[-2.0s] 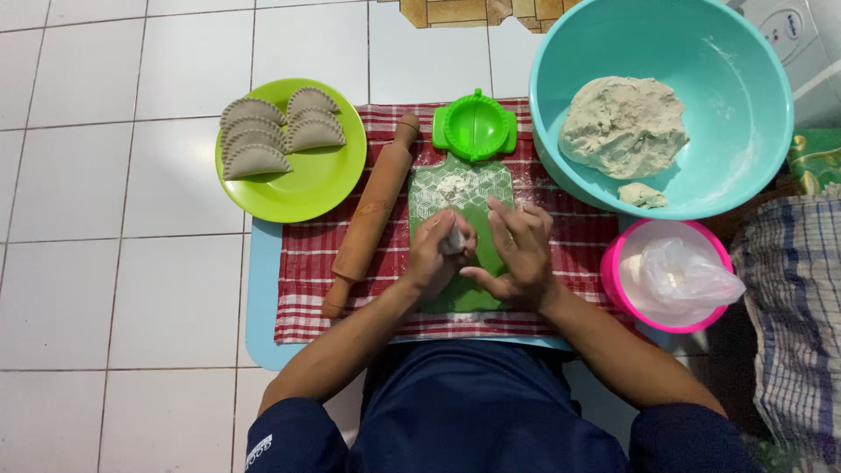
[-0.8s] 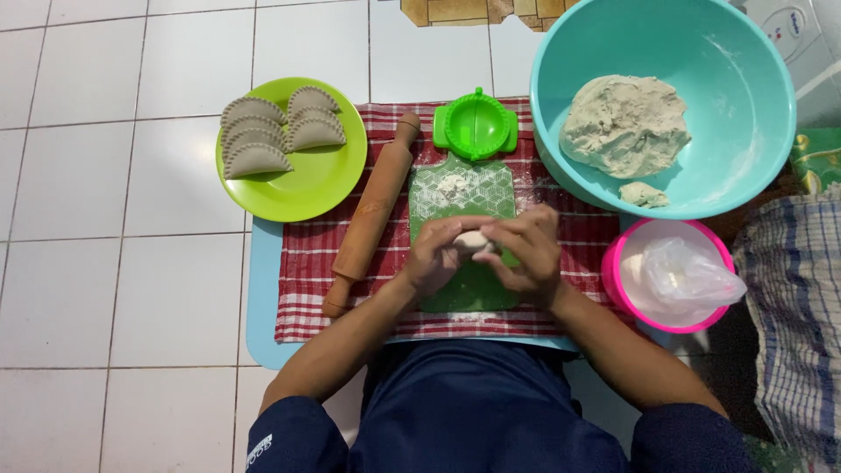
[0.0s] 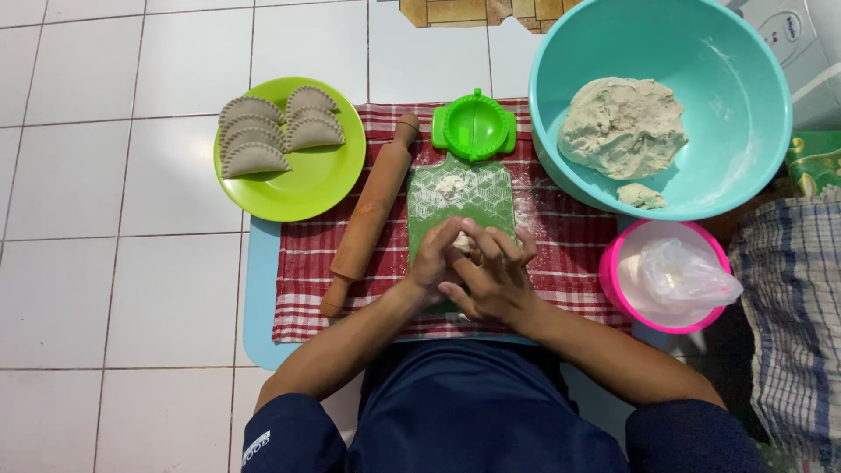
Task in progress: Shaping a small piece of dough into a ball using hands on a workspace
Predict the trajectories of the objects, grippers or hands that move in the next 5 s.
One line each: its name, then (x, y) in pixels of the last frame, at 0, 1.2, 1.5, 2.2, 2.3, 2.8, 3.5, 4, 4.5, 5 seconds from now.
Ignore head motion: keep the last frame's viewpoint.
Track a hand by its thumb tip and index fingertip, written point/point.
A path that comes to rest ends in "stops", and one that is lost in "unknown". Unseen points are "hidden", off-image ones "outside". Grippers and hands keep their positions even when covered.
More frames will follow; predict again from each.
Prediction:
left hand: (456, 216)/(469, 231) (468, 238)/(486, 211) (481, 248)/(488, 223) (488, 258)/(479, 225) (483, 246)/(478, 218) (500, 268)/(476, 202) (484, 249)/(479, 209) (478, 241)/(480, 223) (482, 246)/(479, 211) (474, 243)/(474, 217)
right hand: (443, 283)/(453, 250) (460, 268)/(469, 235) (479, 262)/(483, 250) (478, 254)/(480, 235) (470, 255)/(481, 227) (476, 262)/(490, 233) (478, 253)/(483, 233) (471, 260)/(481, 228) (475, 256)/(481, 239) (479, 260)/(484, 228)

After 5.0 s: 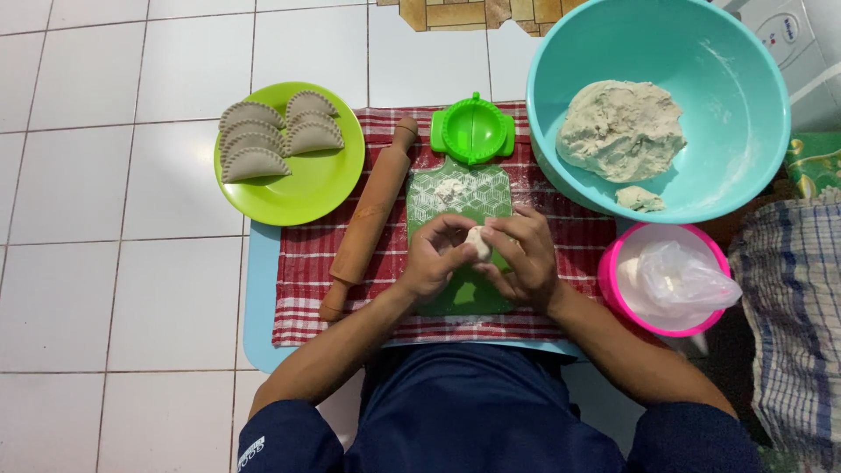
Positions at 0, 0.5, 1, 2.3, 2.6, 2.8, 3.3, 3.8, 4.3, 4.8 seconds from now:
left hand: (473, 246)/(473, 220) (475, 242)/(488, 225) (465, 239)/(484, 227) (446, 206)/(436, 198) (434, 213)/(446, 210) (473, 242)/(478, 219) (476, 249)/(477, 225) (484, 251)/(487, 228) (492, 265)/(481, 227) (486, 252)/(490, 225)

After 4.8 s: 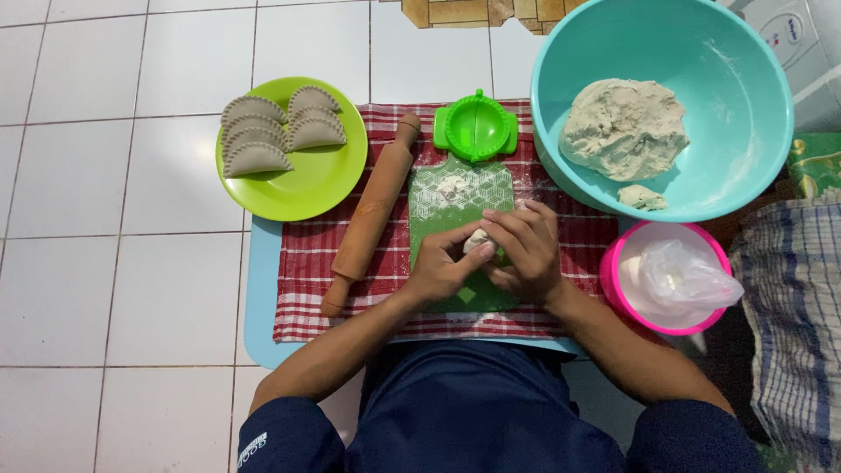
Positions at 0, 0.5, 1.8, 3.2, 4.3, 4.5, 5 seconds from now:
left hand: (488, 250)/(492, 223) (475, 230)/(483, 220) (481, 244)/(494, 229) (460, 222)/(465, 227) (459, 225)/(465, 223) (461, 225)/(466, 225) (486, 264)/(488, 227)
right hand: (477, 253)/(482, 223) (487, 264)/(485, 216) (479, 260)/(481, 244) (481, 245)/(482, 234) (479, 279)/(483, 272) (490, 281)/(497, 290) (472, 264)/(470, 252)

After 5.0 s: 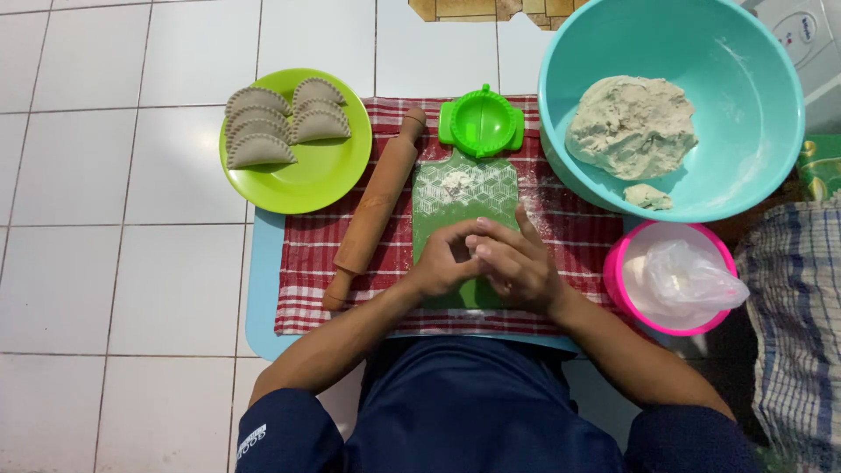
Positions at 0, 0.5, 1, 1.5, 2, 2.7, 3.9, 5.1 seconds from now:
left hand: (490, 261)/(492, 224) (491, 256)/(490, 210) (484, 242)/(483, 226) (481, 234)/(481, 225) (485, 240)/(480, 225) (480, 228)/(479, 222) stops
right hand: (476, 261)/(474, 249) (480, 254)/(478, 237) (474, 250)/(489, 227) stops

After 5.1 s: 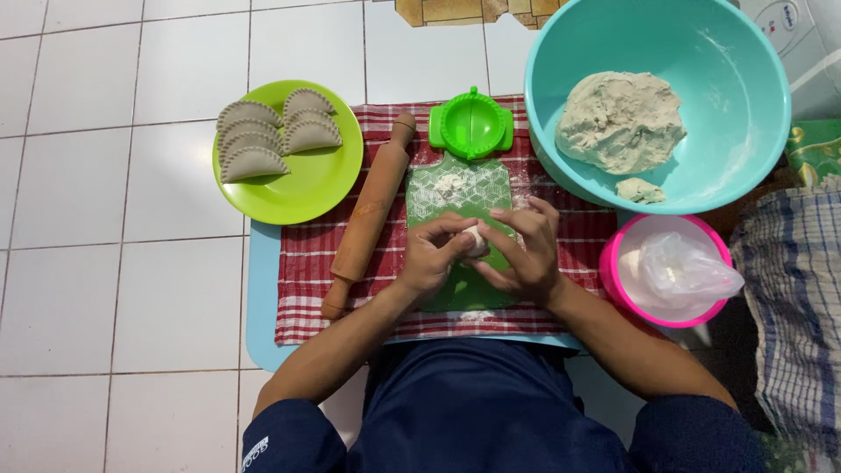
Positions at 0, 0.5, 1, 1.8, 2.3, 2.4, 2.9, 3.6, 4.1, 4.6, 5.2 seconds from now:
small piece of dough: (474, 242) (482, 240) (478, 241) (470, 247) (455, 252) (452, 253) (437, 258) (449, 235) (454, 238) (457, 235) (458, 269)
left hand: (471, 235)/(471, 215) (474, 242)/(478, 213) (473, 242)/(466, 230) (473, 238)/(489, 222) (442, 231)/(444, 262) (447, 230)/(443, 264) (436, 222)/(448, 253) (473, 229)/(471, 218) (467, 229)/(476, 218) (468, 234)/(477, 213) (465, 239)/(476, 233)
right hand: (470, 263)/(479, 225) (483, 259)/(485, 219) (470, 258)/(478, 226) (471, 257)/(475, 237) (456, 282)/(458, 241) (461, 278)/(461, 238) (463, 273)/(463, 236) (474, 260)/(479, 223) (474, 260)/(480, 223) (459, 265)/(468, 224) (463, 274)/(463, 247)

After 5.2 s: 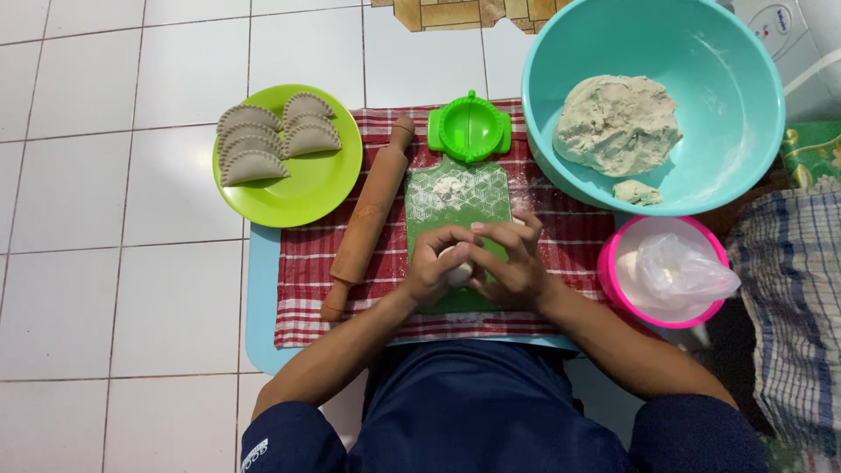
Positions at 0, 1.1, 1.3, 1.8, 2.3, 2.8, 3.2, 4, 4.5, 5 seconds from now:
small piece of dough: (457, 271) (441, 251) (439, 254) (460, 262) (473, 252) (470, 251) (476, 250) (473, 245) (479, 244) (470, 244)
left hand: (464, 240)/(475, 234) (479, 252)/(455, 257) (481, 263)/(445, 266) (482, 292)/(479, 231) (486, 260)/(487, 247) (485, 261)/(483, 246) (490, 263)/(485, 251) (485, 257)/(487, 219) (475, 249)/(491, 222) (485, 253)/(488, 223)
right hand: (462, 275)/(462, 248) (469, 271)/(470, 235) (474, 267)/(472, 233) (461, 274)/(459, 242) (467, 259)/(467, 233) (466, 266)/(466, 231) (468, 260)/(470, 226) (473, 259)/(474, 221) (479, 253)/(482, 238) (477, 255)/(476, 237)

